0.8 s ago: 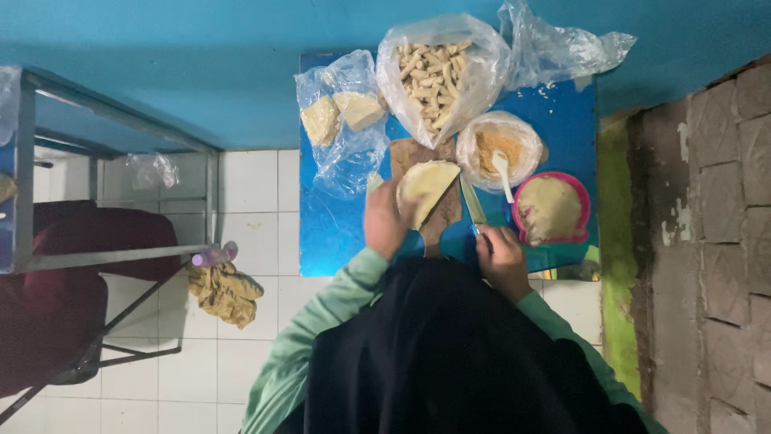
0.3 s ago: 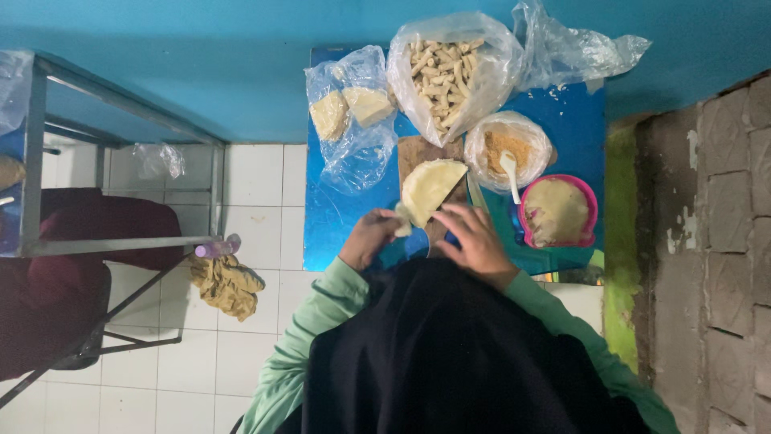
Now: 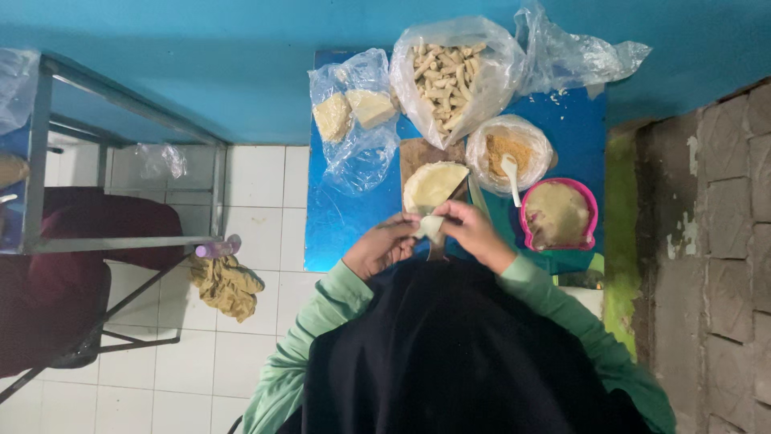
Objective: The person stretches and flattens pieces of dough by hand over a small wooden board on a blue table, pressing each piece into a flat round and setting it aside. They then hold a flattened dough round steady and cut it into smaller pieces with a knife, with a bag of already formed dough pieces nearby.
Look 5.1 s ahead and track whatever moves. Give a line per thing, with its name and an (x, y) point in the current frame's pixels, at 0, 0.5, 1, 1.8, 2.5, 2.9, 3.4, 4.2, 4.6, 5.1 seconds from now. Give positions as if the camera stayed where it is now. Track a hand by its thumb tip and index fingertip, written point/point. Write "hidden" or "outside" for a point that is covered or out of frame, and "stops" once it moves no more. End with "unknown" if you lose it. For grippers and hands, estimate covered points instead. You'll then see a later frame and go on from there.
kitchen knife: (477, 198) (477, 198) (477, 198) (480, 211) (482, 221) (483, 241) (474, 225) (448, 203) (452, 208) (450, 212)
half-round stack of dough sheets: (432, 184) (432, 184) (432, 184) (431, 188) (434, 181) (434, 180) (432, 191) (434, 190) (444, 187) (444, 196)
thin single dough sheet: (430, 228) (434, 225) (430, 197) (429, 191) hidden hidden hidden hidden hidden hidden
left hand: (414, 222)/(421, 218) (423, 218)/(419, 210) (419, 210)/(407, 192) (424, 209)/(408, 188) (443, 221)/(443, 186) (449, 217)/(447, 178) (425, 216)/(392, 183) (424, 215)/(394, 179) (432, 214)/(450, 188) (426, 222)/(448, 194)
right hand: (432, 221)/(428, 217) (439, 222)/(434, 229) (445, 185)/(444, 183) (445, 182)/(455, 175) (479, 257)/(493, 250) (477, 265)/(490, 252) (484, 248)/(491, 243) (460, 222)/(469, 216) (459, 223)/(469, 216) (457, 228)/(468, 223)

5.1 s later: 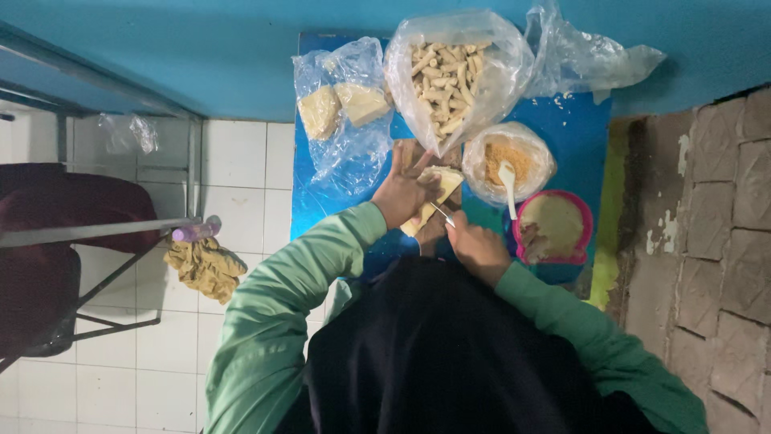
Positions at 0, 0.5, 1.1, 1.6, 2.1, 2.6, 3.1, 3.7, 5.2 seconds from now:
kitchen knife: (442, 213) (432, 214) (424, 203) (431, 208) (437, 210) (511, 225) (450, 195) (448, 196) (427, 202)
half-round stack of dough sheets: (436, 193) (433, 194) (426, 189) (427, 188) (420, 183) (417, 179) (417, 175) (414, 177) (424, 176)
left hand: (417, 220)/(440, 192) (415, 218)/(438, 195) (409, 216)/(436, 192) (410, 216)/(437, 188) (403, 207)/(433, 180) (404, 193)/(391, 164) (416, 192)/(390, 192) (405, 187)/(385, 182) (409, 201)/(389, 171)
right hand: (449, 228)/(459, 223) (433, 221)/(443, 217) (425, 210)/(435, 199) (435, 220)/(445, 217) (445, 231)/(454, 227) (517, 252)/(525, 248) (456, 216)/(467, 215) (456, 219)/(464, 219) (438, 224)/(448, 222)

